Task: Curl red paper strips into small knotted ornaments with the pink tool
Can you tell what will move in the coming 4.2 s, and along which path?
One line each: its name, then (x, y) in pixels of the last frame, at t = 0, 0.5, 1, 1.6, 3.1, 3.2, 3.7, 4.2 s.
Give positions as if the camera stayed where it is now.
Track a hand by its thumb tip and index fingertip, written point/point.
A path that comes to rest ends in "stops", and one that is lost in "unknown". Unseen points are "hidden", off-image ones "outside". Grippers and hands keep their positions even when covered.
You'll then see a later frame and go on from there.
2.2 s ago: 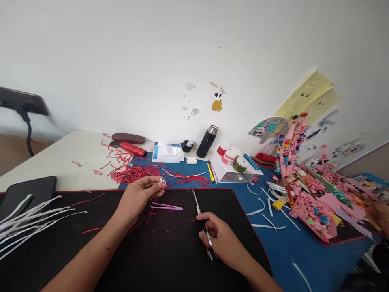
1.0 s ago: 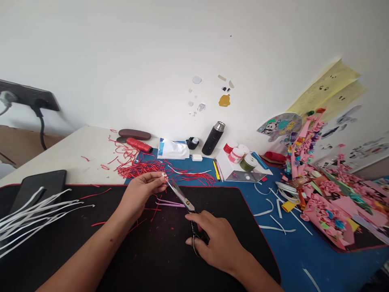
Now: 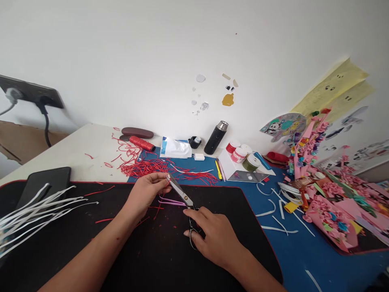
metal scissors: (190, 207) (191, 206) (190, 208) (204, 205) (209, 230) stops
small red and white knotted ornament: (168, 178) (168, 178) (168, 178) (171, 180) (178, 185) stops
left hand: (176, 180)/(170, 178) (175, 180)/(170, 178) (176, 181)/(170, 178) (177, 180)/(170, 178) (186, 185)/(180, 181) (187, 186)/(180, 183) stops
right hand: (188, 232)/(183, 212) (189, 230)/(183, 213) (189, 230)/(182, 215) (201, 221)/(196, 206) (178, 185)/(178, 186) (178, 186)/(178, 188) (180, 189)/(178, 191) (180, 185)/(178, 187)

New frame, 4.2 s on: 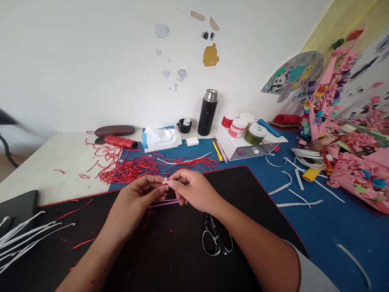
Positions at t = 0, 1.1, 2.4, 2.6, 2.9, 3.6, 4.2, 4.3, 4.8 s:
left hand: (171, 185)/(165, 181) (171, 186)/(164, 182) (171, 187)/(163, 183) (171, 186)/(163, 183) (170, 185)/(163, 180) (161, 182)/(158, 183) (160, 183)/(161, 184) (158, 183)/(160, 185) (166, 184)/(167, 181)

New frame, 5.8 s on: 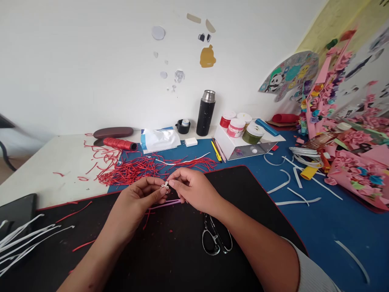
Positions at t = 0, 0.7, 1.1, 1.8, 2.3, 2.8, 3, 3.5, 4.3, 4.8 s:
small red and white knotted ornament: (166, 187) (166, 189) (167, 191) (166, 191) (165, 188) (166, 193) stops
left hand: (171, 188)/(164, 185) (170, 191)/(165, 186) (171, 193)/(167, 189) (171, 191)/(165, 189) (174, 186)/(167, 186) (166, 189)/(168, 189) (163, 191)/(167, 190) (159, 193)/(167, 194) (160, 191)/(164, 192) (161, 190)/(164, 190)
right hand: (169, 182)/(168, 184) (171, 186)/(169, 188) (172, 189)/(173, 190) (170, 187)/(169, 191) (167, 186)/(167, 190) (166, 190)/(168, 194) (165, 192)/(168, 195) (164, 193)/(167, 196) (164, 191)/(168, 194) (167, 187)/(167, 189)

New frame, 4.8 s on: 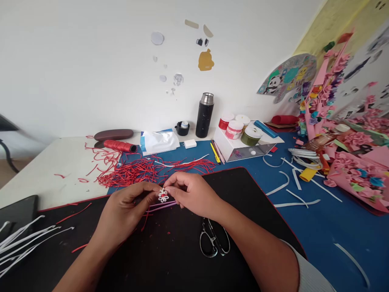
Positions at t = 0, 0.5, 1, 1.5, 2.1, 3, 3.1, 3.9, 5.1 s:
left hand: (159, 191)/(161, 192) (161, 192)/(162, 195) (161, 191)/(162, 193) (160, 190)/(162, 193) (159, 190)/(159, 192) (168, 188)/(163, 185) (166, 187)/(162, 182) (168, 190)/(165, 184) (164, 188)/(163, 181)
right hand: (165, 189)/(165, 191) (166, 191)/(166, 193) (168, 193)/(169, 194) (168, 192)/(167, 194) (164, 187)/(163, 189) (163, 188)/(165, 187) (162, 190)/(164, 187) (163, 189)/(165, 191) (166, 185)/(164, 183)

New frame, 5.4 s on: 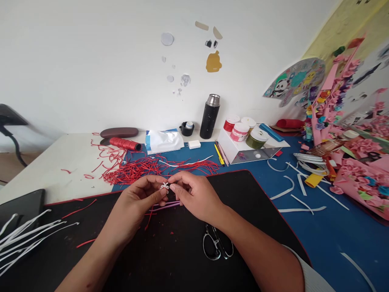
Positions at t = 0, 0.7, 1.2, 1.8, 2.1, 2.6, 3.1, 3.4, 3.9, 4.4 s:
left hand: (171, 189)/(167, 182) (170, 190)/(164, 185) (169, 189)/(162, 184) (171, 189)/(164, 185) (174, 191)/(166, 187) (174, 192)/(166, 187) (174, 190)/(168, 185) (171, 186)/(169, 190) stops
right hand: (170, 186)/(167, 184) (170, 187)/(166, 187) (170, 187)/(164, 188) (169, 184)/(168, 185) (170, 185)/(171, 190) (171, 188)/(171, 192) (172, 188)/(171, 191) (171, 187)/(171, 191) (170, 189)/(170, 193) (172, 186)/(171, 190)

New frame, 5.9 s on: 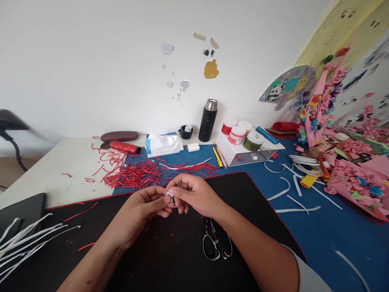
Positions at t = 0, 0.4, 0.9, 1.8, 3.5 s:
left hand: (175, 198)/(173, 198) (176, 195)/(172, 192) (174, 194)/(172, 195) (171, 189)/(170, 191) outside
right hand: (169, 189)/(168, 191) (169, 185)/(169, 187) (169, 186)/(172, 188) (169, 186)/(173, 189) (168, 198)/(169, 204)

